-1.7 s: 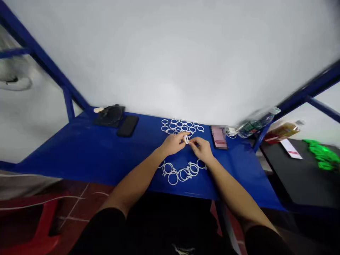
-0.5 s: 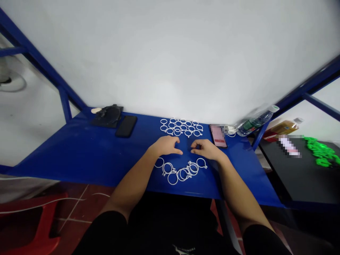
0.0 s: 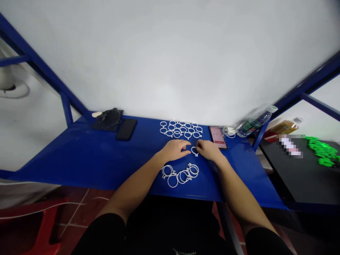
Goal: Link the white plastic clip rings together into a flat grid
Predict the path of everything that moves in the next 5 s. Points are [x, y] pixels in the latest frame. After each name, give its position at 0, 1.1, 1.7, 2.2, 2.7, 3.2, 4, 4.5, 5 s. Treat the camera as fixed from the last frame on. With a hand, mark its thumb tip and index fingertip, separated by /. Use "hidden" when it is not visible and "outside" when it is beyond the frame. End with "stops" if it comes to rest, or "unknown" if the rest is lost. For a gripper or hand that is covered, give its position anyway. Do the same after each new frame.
white plastic clip ring: [195, 150] [193, 143] [196, 141] [196, 137] stops
white plastic clip ring: [194, 169] [194, 169] [194, 169] [188, 160] [186, 147] [187, 146] [189, 141] [185, 145] [186, 144]
left hand: [189, 152]/[190, 145] [187, 145]/[190, 140] [192, 162]/[190, 155] [187, 155]/[186, 157] [184, 146]/[183, 146] [184, 147]/[184, 148] [186, 142]/[187, 143] [183, 146]/[181, 147] [185, 153]/[182, 153]
right hand: [197, 147]/[197, 149] [193, 146]/[194, 147] [192, 144]/[194, 143] [190, 144]/[191, 143] [186, 151]/[184, 147] [188, 148]/[183, 146] [189, 144]/[187, 143] [187, 149]/[186, 148] [188, 149]/[185, 145]

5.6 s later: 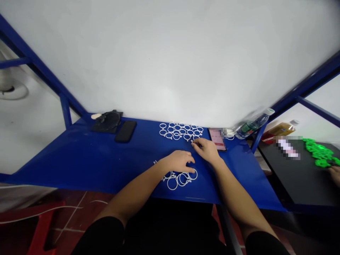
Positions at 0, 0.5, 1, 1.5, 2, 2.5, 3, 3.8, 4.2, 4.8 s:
white plastic clip ring: [193, 174] [188, 160] [187, 159] [185, 148] [187, 148] [188, 147] [195, 144] [191, 148] [193, 145] hidden
white plastic clip ring: [183, 178] [183, 178] [183, 178] [183, 178] [183, 178] [183, 178] [183, 178] [183, 178] [183, 177] [186, 157]
left hand: [194, 171]/[193, 163] [180, 146]/[180, 147] [180, 154]/[181, 153] [184, 148]/[183, 149] [184, 147]/[182, 149] [185, 148]/[183, 150] [189, 173]/[187, 163] [190, 168]/[188, 162] [190, 182]/[190, 165] [186, 156]/[184, 158]
right hand: [193, 143]/[193, 143] [189, 152]/[188, 150] [187, 155]/[184, 156] [186, 149]/[184, 148] [186, 151]/[184, 148] [189, 150]/[186, 149] [194, 145]/[194, 144] [190, 151]/[190, 152] [192, 145]/[191, 144] [191, 145]/[191, 145]

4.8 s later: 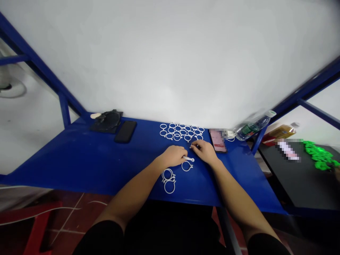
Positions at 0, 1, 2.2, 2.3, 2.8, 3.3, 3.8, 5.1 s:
white plastic clip ring: [188, 159] [188, 145] [182, 147] [184, 144] stops
white plastic clip ring: [186, 166] [186, 166] [186, 166] [186, 166] [186, 166] [190, 149] [190, 145] [188, 150]
left hand: [187, 157]/[184, 159] [188, 147]/[189, 143] [181, 153]/[178, 154] [182, 153]/[179, 152] [181, 152]/[176, 153] [186, 147]/[187, 149] [189, 147]/[190, 144] [187, 148]/[188, 150]
right hand: [192, 146]/[192, 145] [191, 146]/[188, 144] [188, 150]/[184, 147] [187, 149]/[184, 144] [184, 168]/[184, 157] [192, 145]/[189, 144] [194, 146]/[188, 145] [190, 148]/[189, 149]

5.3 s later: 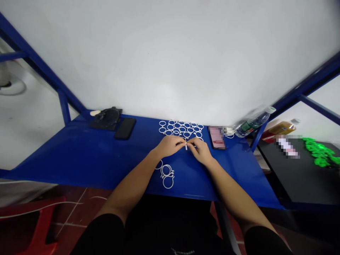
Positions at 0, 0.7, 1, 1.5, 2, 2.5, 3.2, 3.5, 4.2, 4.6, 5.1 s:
white plastic clip ring: [186, 145] [174, 140] stops
white plastic clip ring: [166, 170] [166, 170] [166, 170] [173, 157] [176, 157] [176, 156] [180, 150] [183, 144] [183, 141] [204, 133] [205, 134]
white plastic clip ring: [168, 182] [168, 182] [168, 182] [176, 169] [177, 166] [177, 166] [177, 166] [177, 166] [177, 166] [177, 166] [176, 163]
left hand: [184, 143]/[185, 145] [176, 138]/[174, 139] [176, 143]/[171, 145] [176, 143]/[169, 146] [177, 146]/[170, 144] [172, 147]/[175, 145] [175, 137]/[174, 135] [183, 141]/[184, 136] [187, 146]/[185, 141] [185, 149]/[182, 144] [182, 163]/[179, 154]
right hand: [188, 144]/[187, 144] [176, 163]/[174, 156] [171, 179]/[169, 167] [176, 162]/[175, 162] [175, 167]/[179, 162] [175, 164]/[180, 161] [184, 153]/[182, 154] [187, 148]/[184, 147] [188, 143]/[185, 144] [206, 134]/[205, 134] [205, 136]/[205, 137]

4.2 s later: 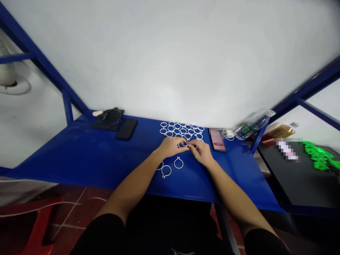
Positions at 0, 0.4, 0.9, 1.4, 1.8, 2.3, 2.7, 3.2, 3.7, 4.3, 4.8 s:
white plastic clip ring: [184, 143] [205, 135] stops
white plastic clip ring: [178, 163] [178, 163] [179, 163] [178, 160] [182, 149] [187, 146] [189, 147] [166, 129] [164, 134] stops
white plastic clip ring: [159, 165] [159, 165] [159, 165] [159, 165] [159, 165] [159, 165] [159, 165] [159, 165] [159, 165] [162, 161] [174, 150]
left hand: [188, 148]/[186, 143] [186, 151]/[183, 145] [182, 165]/[180, 156] [180, 159]/[178, 154] [183, 146]/[183, 145] [187, 146]/[188, 143] [187, 145]/[186, 146] [163, 126]/[163, 126] [160, 132]/[161, 132] [157, 132]/[158, 130] [173, 147]/[174, 148]
right hand: [189, 145]/[186, 146] [206, 136]/[206, 136] [206, 138]/[206, 139] [202, 138]/[202, 137] [188, 146]/[186, 143] [189, 146]/[185, 145] [188, 146]/[186, 145] [188, 145]/[186, 144] [173, 161]/[171, 158] [162, 171]/[158, 168] [177, 158]/[173, 156]

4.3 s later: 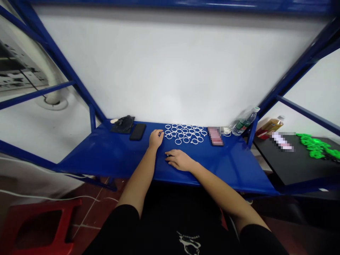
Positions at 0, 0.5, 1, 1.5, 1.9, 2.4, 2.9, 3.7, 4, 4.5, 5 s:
white plastic clip ring: [171, 160] hidden hidden hidden hidden hidden [190, 154] [189, 156] [182, 153] [181, 141] [186, 141]
white plastic clip ring: [168, 156] [178, 147] [180, 148] [182, 147] [183, 146] [182, 147] [168, 139] [166, 141] [166, 141] stops
left hand: [163, 133]/[163, 131] [177, 145]/[178, 145] [178, 146]/[179, 147] [180, 147]/[182, 146] [182, 149]/[184, 148] [183, 149]/[183, 147] [169, 140]/[170, 136] [164, 137]/[165, 138] [174, 144]/[174, 143] [179, 141]/[181, 142] [170, 133]/[171, 135]
right hand: [169, 163]/[165, 161] [181, 152]/[177, 151] [181, 150]/[178, 142] [184, 147]/[181, 141] [183, 147]/[181, 143] [183, 148]/[181, 147] [189, 146]/[187, 144] [188, 158]/[184, 152] [181, 154]/[180, 153] [182, 140]/[181, 140] [184, 140]/[184, 141]

